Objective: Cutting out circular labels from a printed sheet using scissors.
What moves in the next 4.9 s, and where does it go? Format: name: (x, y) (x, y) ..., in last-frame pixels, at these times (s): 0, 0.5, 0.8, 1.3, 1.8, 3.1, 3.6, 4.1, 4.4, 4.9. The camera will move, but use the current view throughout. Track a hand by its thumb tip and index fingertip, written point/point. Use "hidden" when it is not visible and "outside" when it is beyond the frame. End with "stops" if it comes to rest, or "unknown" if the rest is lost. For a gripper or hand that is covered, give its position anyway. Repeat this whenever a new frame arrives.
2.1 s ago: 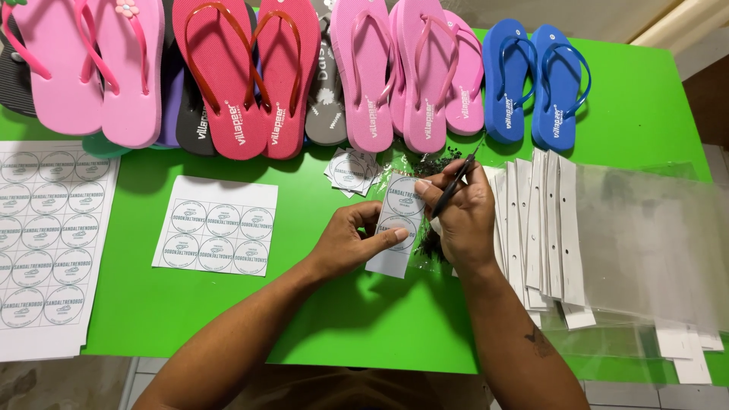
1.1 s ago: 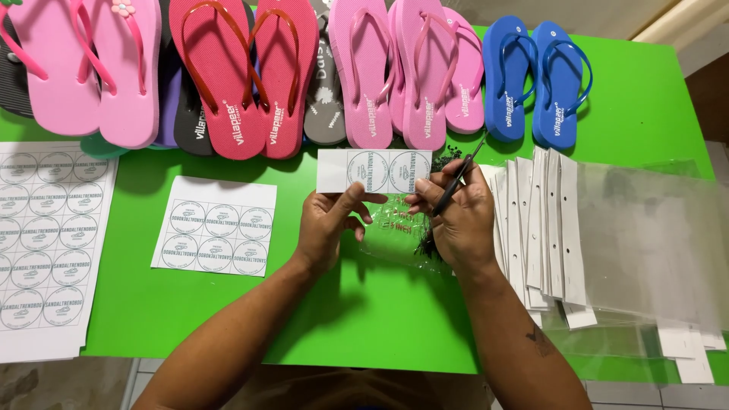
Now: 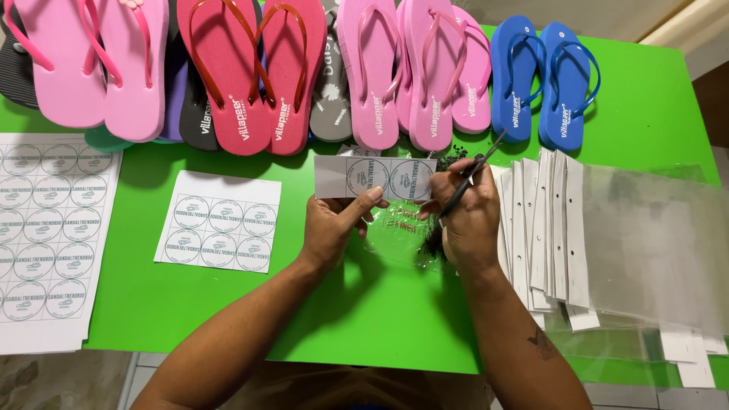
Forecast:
black-handled scissors: (467, 181) (390, 226) stops
white printed label strip: (372, 179) (343, 157) (356, 170) (360, 174) (362, 174) (363, 175) (361, 174) stops
left hand: (381, 190)/(377, 195) (351, 174)/(348, 175) (369, 183)/(362, 181) (373, 187)/(369, 183) (374, 189)/(370, 186) (375, 191)/(371, 187) (374, 189)/(370, 186) stops
right hand: (439, 176)/(452, 169) (377, 228)/(378, 262) (366, 237)/(381, 262) (370, 231)/(380, 261) stops

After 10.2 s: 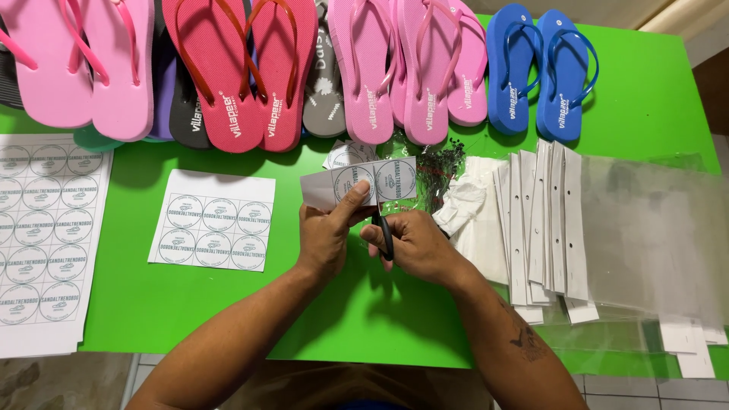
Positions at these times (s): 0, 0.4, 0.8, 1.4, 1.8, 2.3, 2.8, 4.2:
black-handled scissors: (382, 220) (382, 220) (382, 219) (382, 219) (382, 219) (382, 220) (382, 221) (447, 187)
left hand: (368, 183)/(361, 181) (367, 187)/(361, 178) (365, 186)/(361, 179) (368, 185)/(360, 178) (370, 184)/(363, 179) (370, 188)/(361, 181) (374, 189)/(365, 185) (384, 185)/(374, 183)
right hand: (359, 225)/(371, 257) (360, 225)/(372, 257) (359, 224)/(371, 256) (360, 226)/(372, 256) (359, 226)/(372, 256) (360, 225)/(372, 256) (361, 225)/(372, 256) (398, 189)/(424, 174)

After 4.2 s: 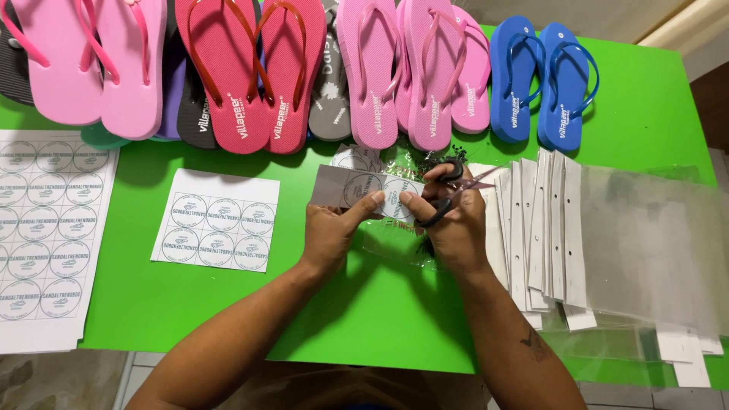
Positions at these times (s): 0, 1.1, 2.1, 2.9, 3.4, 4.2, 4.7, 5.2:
black-handled scissors: (451, 194) (448, 197) (431, 191) (387, 226) stops
white printed label strip: (351, 189) (383, 255) stops
single round-logo label: (402, 199) (398, 191) (368, 178) (357, 174) stops
left hand: (389, 189)/(379, 188) (387, 200)/(377, 196) (378, 187)/(369, 195) (366, 179)/(360, 188) stops
right hand: (403, 194)/(428, 180) (398, 197)/(426, 183) (406, 191)/(398, 199) (371, 229)/(374, 261) stops

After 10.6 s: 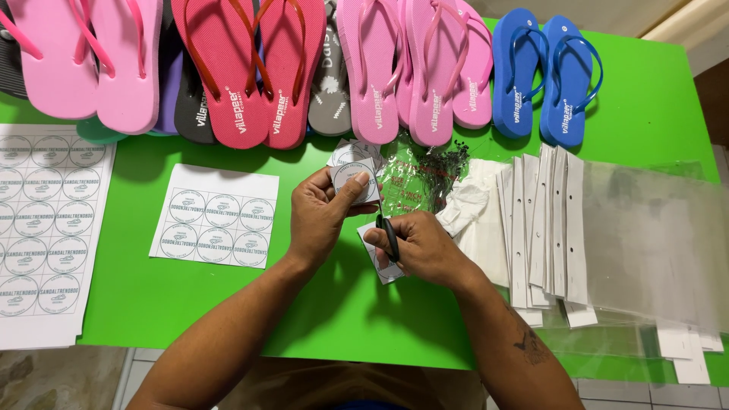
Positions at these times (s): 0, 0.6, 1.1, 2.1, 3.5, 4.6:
black-handled scissors: (384, 221) (383, 221) (383, 221) (383, 221) (385, 217) (464, 181)
single round-logo label: (354, 182) (356, 189) (356, 188) (355, 188) (356, 193) (399, 189)
left hand: (365, 173)/(362, 177) (368, 173)/(362, 181) (367, 173)/(361, 182) (369, 171)/(365, 176) (364, 177)/(361, 181) (389, 199)/(388, 203)
right hand: (363, 229)/(379, 263) (361, 229)/(377, 260) (364, 229)/(379, 260) (361, 230)/(379, 262) (364, 223)/(379, 259) (418, 179)/(444, 170)

